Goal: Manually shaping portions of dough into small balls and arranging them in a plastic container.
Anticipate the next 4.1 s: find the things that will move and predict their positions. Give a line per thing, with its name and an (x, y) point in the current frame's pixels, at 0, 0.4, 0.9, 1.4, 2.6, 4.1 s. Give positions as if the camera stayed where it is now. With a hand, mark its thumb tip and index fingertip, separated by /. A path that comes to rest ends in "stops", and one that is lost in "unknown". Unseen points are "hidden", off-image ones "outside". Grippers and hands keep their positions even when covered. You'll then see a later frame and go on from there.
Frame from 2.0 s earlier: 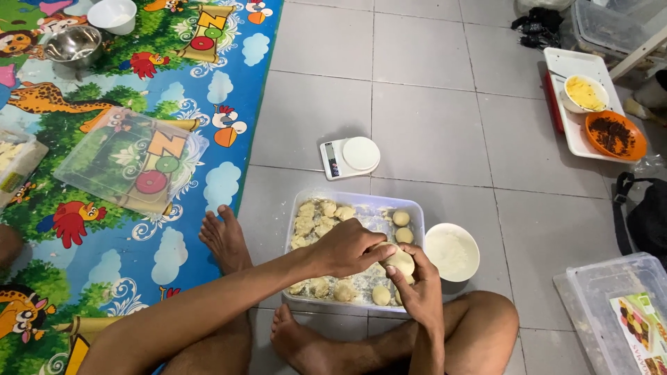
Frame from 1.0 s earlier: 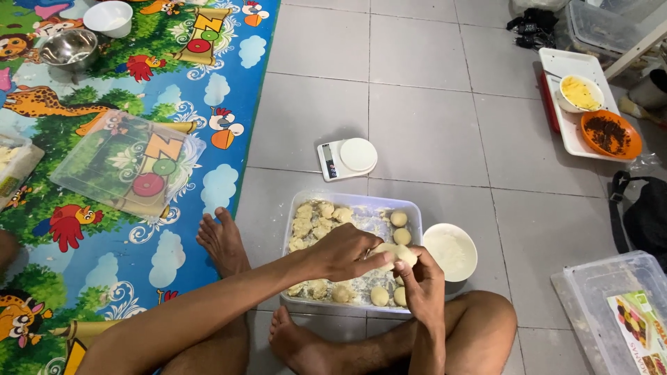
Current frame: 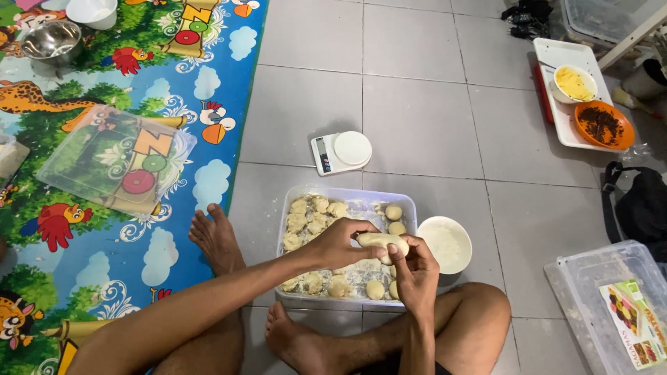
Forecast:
pale dough piece: (384, 244) (384, 241) (378, 230) (371, 230) (378, 246) (386, 237)
left hand: (387, 253)/(376, 250) (383, 246)/(372, 245) (373, 234)/(377, 236) (373, 235)/(376, 229) stops
right hand: (393, 247)/(395, 240) (383, 255)/(398, 228) (375, 243)/(382, 227) (382, 240)/(383, 232) (364, 252)/(365, 263) (388, 243)/(389, 243)

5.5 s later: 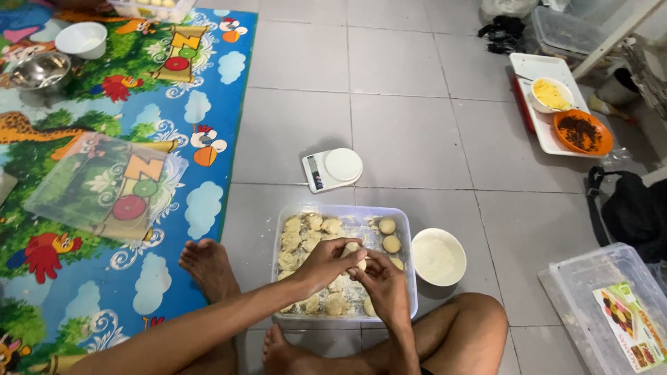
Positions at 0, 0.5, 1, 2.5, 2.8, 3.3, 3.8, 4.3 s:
pale dough piece: (354, 256) (365, 256) (373, 255) (368, 263) (379, 260) (376, 263) (361, 257) (365, 264)
left hand: (366, 256)/(365, 242) (378, 249)/(383, 255) (383, 266)/(389, 239) (368, 259)/(372, 258) (372, 268)/(371, 254) (365, 265)/(363, 262) (356, 245)/(357, 250) (360, 250)/(354, 256)
right hand: (351, 270)/(355, 257) (354, 272)/(349, 281) (371, 264)/(367, 282) (374, 265)/(367, 272) (385, 261)/(378, 261) (375, 265)/(376, 257) (365, 274)/(371, 249) (370, 269)/(375, 258)

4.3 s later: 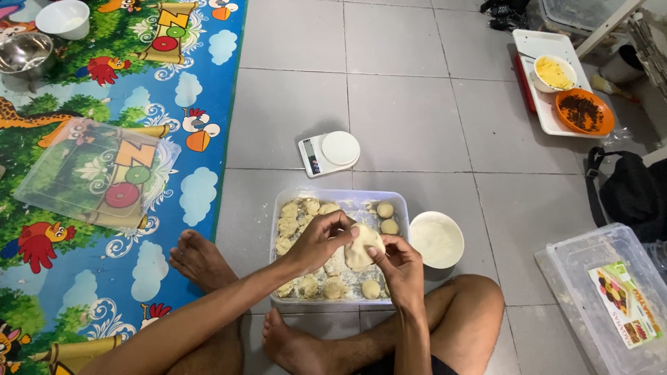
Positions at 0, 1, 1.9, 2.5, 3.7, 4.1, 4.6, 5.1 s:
pale dough piece: (364, 247) (360, 245) (365, 254) (363, 242) (359, 238) (346, 207) (355, 215) (347, 222)
left hand: (358, 233)/(352, 240) (357, 234)/(360, 226) (363, 251)/(365, 220) (360, 247)/(362, 239) (357, 234)/(347, 238) (341, 209)/(351, 211) (345, 214)/(352, 222) (356, 228)/(336, 257)
right hand: (368, 252)/(374, 241) (364, 252)/(369, 241) (374, 248)/(375, 238) (372, 244)/(373, 232) (373, 237)/(357, 249) (351, 212)/(346, 228) (366, 215)/(361, 223) (363, 221)/(358, 239)

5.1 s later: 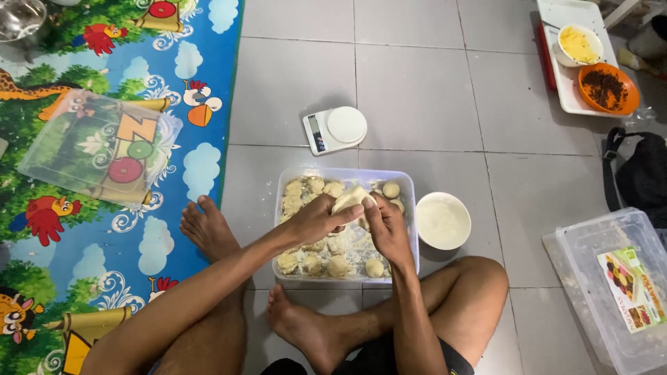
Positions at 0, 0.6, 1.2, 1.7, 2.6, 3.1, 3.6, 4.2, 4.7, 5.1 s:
pale dough piece: (351, 201) (353, 231) (354, 216) (360, 211) (352, 218) (350, 219) (363, 209) (367, 220) (364, 217) (372, 217)
left hand: (361, 208)/(339, 237) (362, 236)/(342, 254) (359, 220)/(354, 219) (357, 210)/(359, 214) (349, 196)/(363, 199) (358, 196)/(366, 204) (357, 194)/(370, 194) (365, 204)/(379, 191) (363, 215)/(354, 223) (357, 218)/(364, 198)
right hand: (368, 200)/(363, 219) (364, 223)/(355, 239) (369, 220)/(360, 229) (375, 216)/(371, 237) (348, 233)/(351, 228) (334, 247)/(345, 258) (353, 220)/(355, 235) (364, 227)/(355, 239) (357, 230)/(356, 240) (379, 218)/(379, 205)

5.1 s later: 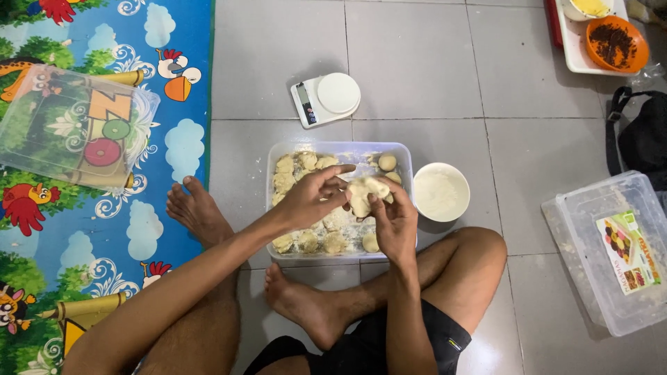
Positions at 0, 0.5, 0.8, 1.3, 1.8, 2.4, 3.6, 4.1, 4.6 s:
pale dough piece: (366, 194) (354, 194) (353, 204) (386, 207) (405, 207) (394, 208) (395, 208) (360, 189) (371, 171)
left hand: (350, 196)/(357, 174) (351, 189)/(351, 185) (357, 201)/(344, 200) (334, 174)/(340, 156) (336, 178)/(345, 164) (337, 181)/(347, 167) (337, 185)/(347, 176) (322, 150)/(354, 143) (358, 184)/(366, 137)
right hand: (373, 195)/(372, 182) (358, 202)/(362, 184) (344, 216)/(354, 190) (374, 209)/(379, 192) (393, 192)/(389, 207) (427, 204)/(401, 196) (408, 198)/(404, 185) (367, 193)/(351, 183) (427, 140)/(417, 83)

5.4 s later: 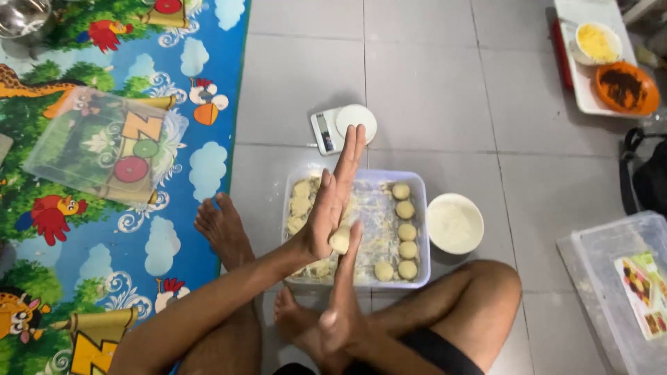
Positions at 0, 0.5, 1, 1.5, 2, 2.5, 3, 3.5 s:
pale dough piece: (341, 239) (345, 232) (365, 216) (363, 215) (361, 214) (360, 213) (384, 212) (343, 236)
left hand: (329, 176)/(357, 128) (340, 184)/(363, 146) (358, 209)/(371, 155) (384, 222)/(392, 158) (379, 211)/(395, 174) (343, 170)/(378, 175) (365, 220)/(394, 171) (344, 209)/(360, 152)
right hand: (307, 308)/(365, 223) (341, 279)/(363, 204) (417, 173)/(410, 125) (408, 190)/(400, 138) (421, 184)/(423, 132) (416, 183)/(414, 144) (425, 224)/(400, 176) (354, 294)/(379, 212)

